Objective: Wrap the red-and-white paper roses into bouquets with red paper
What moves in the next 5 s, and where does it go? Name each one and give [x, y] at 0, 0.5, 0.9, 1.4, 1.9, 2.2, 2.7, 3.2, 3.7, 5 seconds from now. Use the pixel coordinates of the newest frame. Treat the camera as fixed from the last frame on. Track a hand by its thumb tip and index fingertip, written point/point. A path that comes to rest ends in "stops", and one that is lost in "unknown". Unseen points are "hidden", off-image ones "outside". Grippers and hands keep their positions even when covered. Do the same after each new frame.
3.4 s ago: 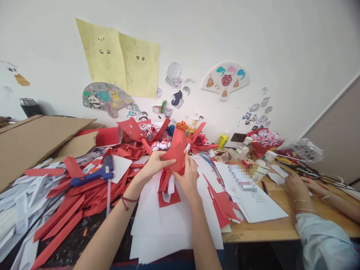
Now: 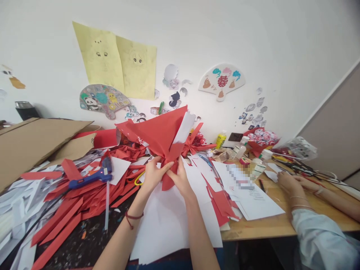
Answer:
paper rose bouquet in red wrapping: [168, 143] [170, 144] [167, 146] [164, 146] [170, 147] [172, 148] [171, 146] [172, 146] [171, 144] [174, 149]
left hand: [172, 161]/[169, 160] [171, 162]/[165, 161] [165, 163]/[163, 162] [165, 165]/[165, 162] [167, 166]/[168, 162] [167, 167]/[168, 163] [166, 166]/[167, 160] [166, 165]/[167, 161] [165, 165]/[166, 160] [168, 170]/[170, 165]
right hand: [168, 167]/[176, 151] [168, 165]/[169, 158] [169, 168]/[166, 165] [170, 165]/[168, 162] [171, 162]/[169, 161] [172, 161]/[169, 162] [173, 163]/[173, 160] [175, 163]/[174, 168] [172, 163]/[173, 159] [174, 162]/[172, 162]

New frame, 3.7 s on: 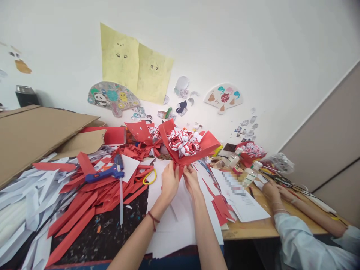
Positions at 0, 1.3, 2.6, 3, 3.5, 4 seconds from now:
paper rose bouquet in red wrapping: [183, 148] [185, 152] [190, 153] [190, 153] [187, 153] [182, 151]
left hand: [178, 166]/[178, 162] [178, 171]/[180, 167] [184, 170]/[184, 166] [184, 170]/[184, 168] [182, 170]/[182, 167] [185, 168]/[184, 163]

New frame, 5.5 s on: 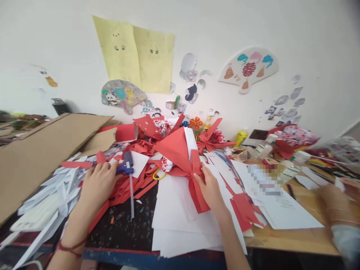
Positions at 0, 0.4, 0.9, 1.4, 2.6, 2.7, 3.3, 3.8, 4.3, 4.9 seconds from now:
paper rose bouquet in red wrapping: [184, 159] [184, 160] [185, 159] [191, 159] [191, 159] [191, 159] [191, 159] [191, 159] [192, 158] [190, 160]
blue hot glue gun: [125, 167] [122, 165] [120, 168] [123, 202] [111, 199] [105, 196] [104, 186] [136, 199] [187, 193] [188, 182]
small white paper square: [139, 162] [139, 162] [139, 164] [149, 202] [142, 191] stops
small red paper scrap: hidden hidden hidden [144, 167] [139, 170] [136, 170] [147, 153] hidden hidden hidden
left hand: [121, 173]/[117, 162] [115, 172]/[115, 162] [111, 177]/[113, 163] [111, 204]/[122, 187] [100, 204]/[106, 186] [94, 202]/[100, 185] [97, 196]/[101, 180] [126, 208]/[131, 187] [182, 197]/[183, 195] [184, 187]/[179, 198]
right hand: [196, 173]/[201, 162] [196, 173]/[203, 162] [197, 173]/[205, 160] [148, 161]/[149, 160] [147, 165]/[148, 166] [149, 164]/[150, 166] [147, 154]/[151, 148] [219, 170]/[219, 172] [210, 177]/[211, 168] [210, 183]/[212, 174]

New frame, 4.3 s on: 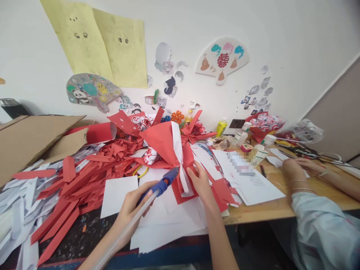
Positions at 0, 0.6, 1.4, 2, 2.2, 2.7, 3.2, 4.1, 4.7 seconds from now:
paper rose bouquet in red wrapping: [170, 151] [167, 154] stops
blue hot glue gun: [159, 187] [161, 177] [160, 176] [162, 177] [156, 179] [109, 214] [113, 201] [118, 206] [118, 206]
left hand: [153, 192]/[158, 190] [158, 181]/[156, 193] [158, 178]/[152, 195] [159, 180]/[161, 175] [145, 186]/[149, 171] [90, 223]/[103, 202] [95, 210]/[104, 194] [146, 181]/[144, 178] [169, 177]/[164, 176]
right hand: [188, 168]/[190, 159] [187, 174]/[191, 165] [184, 175]/[189, 166] [184, 176]/[188, 167] [184, 177]/[189, 167] [184, 176]/[187, 170] [183, 174]/[189, 167] [181, 173]/[188, 165] [176, 170]/[177, 168]

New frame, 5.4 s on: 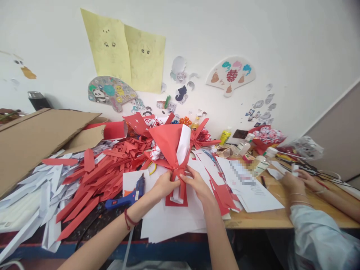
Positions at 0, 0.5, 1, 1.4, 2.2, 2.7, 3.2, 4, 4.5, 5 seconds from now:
paper rose bouquet in red wrapping: [174, 154] [177, 140] [176, 138] [179, 138] [186, 143] [177, 141] [174, 139] [174, 136] [179, 137] [180, 139]
left hand: [180, 180]/[177, 179] [179, 176]/[177, 168] [179, 173]/[176, 164] [177, 176]/[177, 166] [176, 173]/[179, 169] [175, 173]/[176, 168] [177, 169]/[174, 165] [173, 169]/[174, 164] [173, 168]/[175, 163] [168, 154]/[169, 151]
right hand: [181, 174]/[179, 165] [174, 162]/[176, 151] [184, 157]/[180, 151] [177, 158]/[176, 149] [179, 164]/[171, 158] [174, 161]/[171, 156] [184, 156]/[181, 148] [174, 156]/[172, 153] [176, 155]/[177, 152] [175, 157]/[173, 152]

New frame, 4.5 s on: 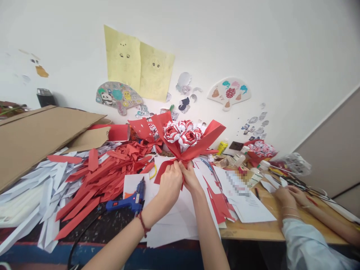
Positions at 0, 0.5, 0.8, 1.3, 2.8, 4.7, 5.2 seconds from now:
paper rose bouquet in red wrapping: [183, 144] [184, 146] [178, 148] [175, 147] [179, 149] [180, 147] [185, 146]
left hand: [175, 172]/[177, 168] [173, 159]/[173, 156] [177, 164]/[175, 159] [175, 161]/[170, 155] [177, 161]/[173, 154] [180, 161]/[176, 152] [184, 163]/[181, 151]
right hand: [180, 161]/[180, 157] [179, 162]/[176, 157] [177, 164]/[174, 157] [175, 165]/[179, 153] [179, 159]/[173, 156] stops

